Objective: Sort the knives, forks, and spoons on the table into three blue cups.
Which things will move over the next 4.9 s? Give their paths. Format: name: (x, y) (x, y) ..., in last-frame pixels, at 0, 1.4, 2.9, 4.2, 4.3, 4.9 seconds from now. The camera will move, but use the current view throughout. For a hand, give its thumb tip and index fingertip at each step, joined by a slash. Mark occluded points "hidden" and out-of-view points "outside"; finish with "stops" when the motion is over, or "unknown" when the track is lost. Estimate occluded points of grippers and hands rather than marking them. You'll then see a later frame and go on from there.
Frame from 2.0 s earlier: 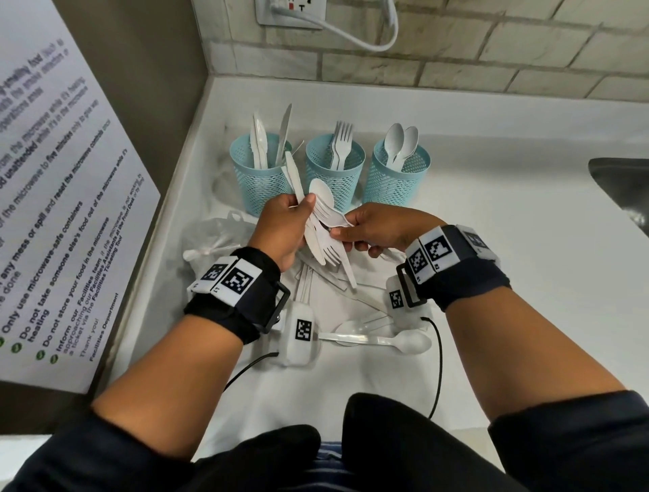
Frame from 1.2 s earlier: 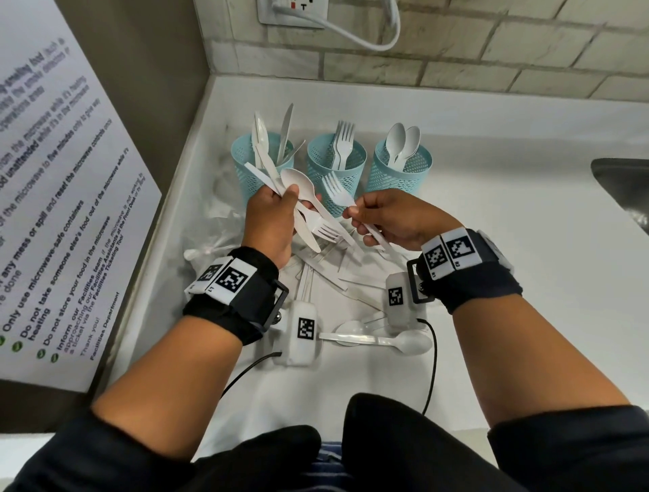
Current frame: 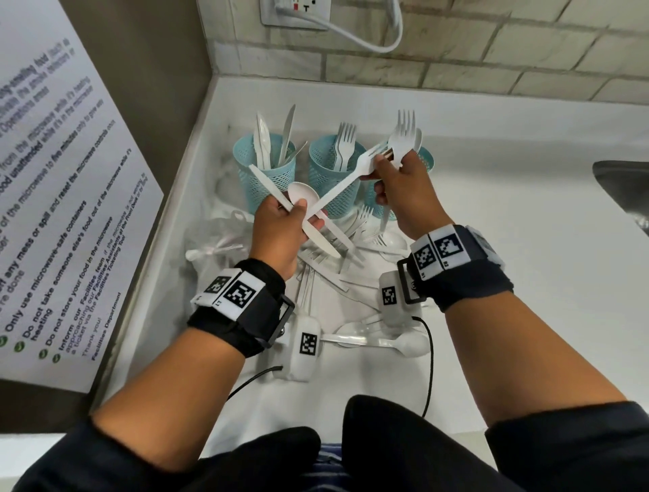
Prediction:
white plastic fork: (394, 170) (364, 144) hidden hidden hidden hidden
white plastic fork: (344, 184) (346, 150) hidden hidden hidden hidden
white plastic spoon: (324, 219) (329, 225) (342, 224) (419, 161) stops
white plastic knife: (294, 211) (303, 222) (318, 205) (330, 196) (332, 186) (315, 72)
left hand: (301, 200)/(303, 191) (309, 209)/(316, 203) (328, 196)/(335, 197) (327, 197)/(334, 201) (317, 195)/(321, 194) (300, 208)/(296, 199)
right hand: (378, 156)/(377, 160) (344, 137)/(336, 139) (325, 170)/(327, 174) (332, 195)/(321, 187) (341, 181)/(334, 174) (299, 99)/(304, 104)

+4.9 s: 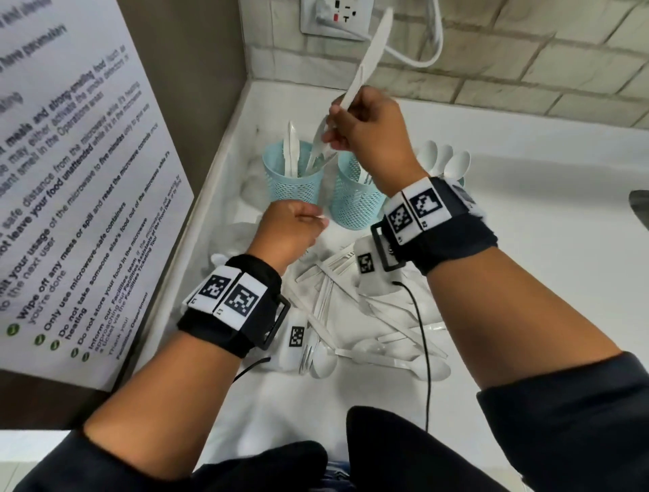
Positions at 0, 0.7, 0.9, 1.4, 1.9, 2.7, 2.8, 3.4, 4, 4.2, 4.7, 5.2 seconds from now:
white plastic knife: (354, 86) (319, 158) stops
white plastic fork: hidden hidden hidden hidden hidden (379, 264) (379, 264) (394, 228) (393, 246) (396, 244) (418, 208) (390, 224)
white plastic spoon: hidden hidden hidden hidden hidden hidden hidden hidden hidden hidden (406, 215) (377, 223)
white plastic knife: hidden hidden hidden hidden hidden hidden hidden hidden hidden hidden (385, 226) (364, 231)
white plastic spoon: (396, 363) (396, 363) (396, 363) (401, 353) (393, 328) stops
pile of white plastic cutlery: (357, 299) (373, 296) (374, 298) (373, 296) (369, 281) (352, 274) (352, 273) (360, 280) (367, 279) (369, 280) (373, 290) (373, 290)
left hand: (326, 219)/(322, 209) (368, 334)/(341, 254) (386, 377)/(352, 272) (378, 351)/(351, 272) (373, 311)/(352, 244) (329, 327)/(313, 285) (327, 319)/(316, 282) (340, 309)/(324, 268) (350, 283)/(340, 265) (355, 275)/(348, 266) (383, 225)/(390, 238) (380, 229)/(397, 238)
right hand: (335, 112)/(340, 117) (370, 174)/(369, 176) (411, 260)/(429, 251) (412, 308)/(432, 282) (395, 266)/(395, 261) (367, 256)/(382, 248) (369, 258)/(385, 253) (370, 228)/(379, 221) (386, 254)/(394, 248) (386, 249)/(394, 251) (379, 177)/(369, 182) (362, 189)/(344, 199)

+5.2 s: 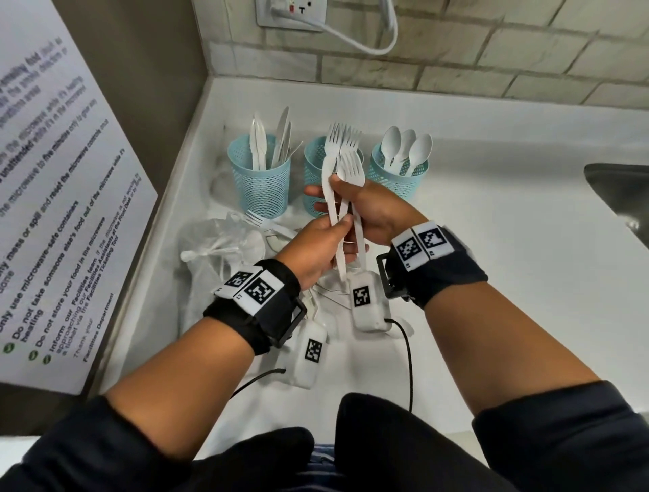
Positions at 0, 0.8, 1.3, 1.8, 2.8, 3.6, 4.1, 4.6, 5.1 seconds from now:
white plastic fork: (357, 208) (388, 110) (346, 159) stops
white plastic spoon: (344, 208) (322, 196) (325, 197) (393, 138) (408, 161) stops
white plastic knife: (334, 218) (309, 230) (308, 233) (319, 237) (314, 208) (281, 145) (288, 145) stops
pair of white plastic knives: hidden hidden hidden hidden hidden hidden hidden (320, 234) (337, 220)
pile of white plastic cutlery: (330, 279) (330, 279) (330, 279) (330, 279) (330, 279) (329, 263) stops
left hand: (349, 214)/(366, 222) (321, 205)/(339, 209) (319, 201)/(338, 210) (333, 201)/(353, 214) (325, 192)/(335, 193) (326, 249)/(305, 227) (333, 253)/(310, 240) (313, 265)/(295, 238) (309, 262)/(288, 233)
right hand: (329, 176)/(312, 187) (422, 65)/(414, 76) (375, 121)/(376, 118) (438, 72)/(430, 76) (323, 131)/(320, 131) (280, 125)/(276, 104) (336, 219)/(322, 216) (327, 236)/(321, 230) (347, 230)/(347, 235)

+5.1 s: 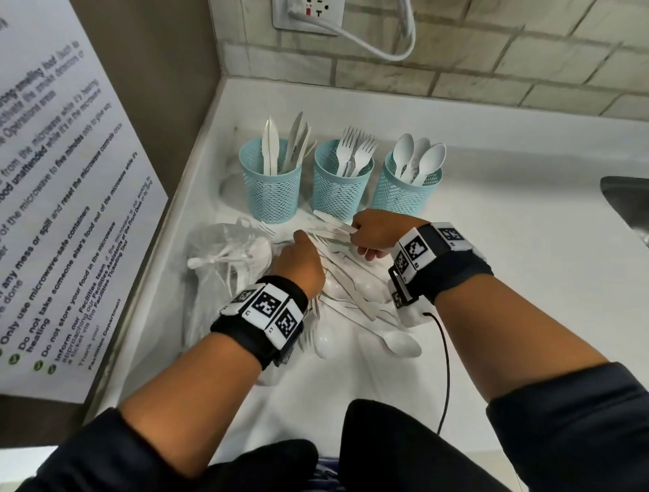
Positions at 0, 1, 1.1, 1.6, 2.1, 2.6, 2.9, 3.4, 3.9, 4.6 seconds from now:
white plastic knife: hidden hidden hidden (309, 279) (312, 258) (328, 238) (329, 218) (360, 203) (361, 207) (337, 187)
pair of white plastic knives: (347, 227) (353, 240) (354, 238) (367, 233) (363, 245) (374, 239) (378, 230) (368, 192) (366, 184) (385, 177)
white plastic fork: hidden (322, 300) (322, 300) (318, 281) (315, 289) (333, 267) (315, 263) hidden hidden (340, 266)
white plastic fork: hidden hidden hidden hidden (366, 248) (382, 243) (399, 260) (400, 238) (393, 230) (378, 234)
white plastic spoon: hidden hidden hidden hidden hidden hidden hidden (395, 230) (388, 220) (349, 200)
pile of white plastic cutlery: (343, 276) (344, 278) (345, 278) (360, 296) stops
left hand: (316, 269)/(297, 238) (332, 269)/(304, 271) (330, 269)/(307, 275) (326, 267)/(301, 275) (322, 262)/(313, 264) (333, 242)/(338, 250) (328, 223)/(337, 237) (361, 206)/(359, 216) (362, 222)/(360, 225) (356, 203)/(352, 198)
right hand: (356, 237)/(356, 243) (357, 254)/(349, 241) (358, 252)/(350, 238) (381, 250)/(385, 236) (358, 281)/(371, 271) (375, 263)/(395, 250) (384, 262)/(384, 264) (371, 227)/(377, 229) (365, 206)/(373, 214) (376, 162)/(359, 194)

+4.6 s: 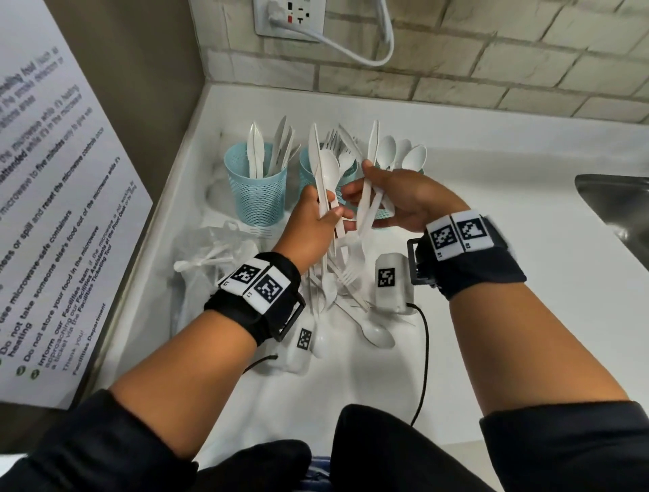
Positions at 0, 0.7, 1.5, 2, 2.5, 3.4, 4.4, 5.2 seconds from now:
white plastic knife: (321, 189) (313, 195) (311, 193) (317, 196) (315, 199) (280, 196) (264, 204) (293, 203)
pair of white plastic knives: (368, 178) (334, 180) (343, 173) (352, 177) (363, 174) (367, 174) (348, 198) (362, 174)
white plastic fork: (327, 266) (320, 272) (321, 275) (319, 270) (317, 274) (318, 267) (312, 268) (306, 274)
white plastic fork: (363, 233) (344, 247) (345, 254) (345, 255) (344, 260) (340, 236) (323, 233) (329, 248)
white plastic spoon: (334, 201) (325, 203) (325, 208) (328, 211) (327, 226) (305, 218) (290, 219) (306, 220)
left hand: (341, 203)/(336, 199) (344, 212)/(338, 191) (345, 217)/(346, 195) (351, 223)/(352, 202) (349, 226)/(353, 209) (323, 202)/(325, 188) (303, 201)/(300, 195) (323, 213)/(315, 195)
right hand: (359, 163)/(343, 195) (331, 176)/(312, 191) (333, 163)/(333, 176) (345, 149)/(350, 153) (373, 135)/(384, 143) (385, 158)/(405, 149) (371, 197)/(376, 192) (335, 180)/(333, 186)

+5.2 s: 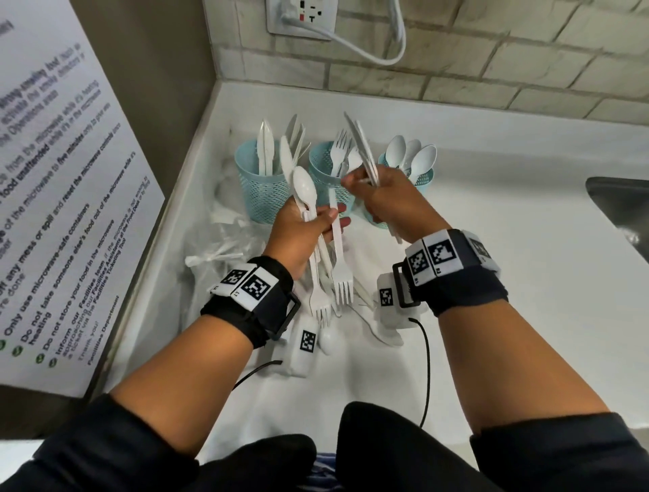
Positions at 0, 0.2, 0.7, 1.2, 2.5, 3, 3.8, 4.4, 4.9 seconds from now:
white plastic knife: (302, 201) (323, 199) (332, 184) (340, 86) (259, 144) stops
pair of white plastic knives: (372, 172) (360, 145) (362, 150) (347, 71) (268, 144) stops
white plastic fork: (314, 272) (324, 283) (325, 281) (302, 272) (287, 273) (296, 273) (294, 268) (325, 228) (325, 217)
white plastic fork: (338, 246) (350, 260) (350, 262) (309, 251) (294, 226) (309, 227) (298, 224) (313, 218) (323, 219)
white plastic spoon: (315, 218) (332, 224) (335, 226) (284, 225) (265, 207) (281, 210) (268, 213) (283, 206) (288, 210)
left hand: (333, 211)/(324, 194) (354, 220)/(354, 202) (356, 225)/(352, 207) (302, 216)/(292, 208) (282, 194)/(274, 175) (297, 197)/(293, 181) (278, 193)/(266, 178) (295, 186)/(291, 170) (303, 193)/(299, 177)
right hand: (345, 179)/(342, 185) (328, 148)/(329, 152) (326, 153)/(328, 170) (333, 50)/(321, 62) (273, 117)/(268, 115) (319, 265)/(339, 260) (297, 296)/(319, 295) (328, 212)/(323, 213) (314, 208)/(332, 187)

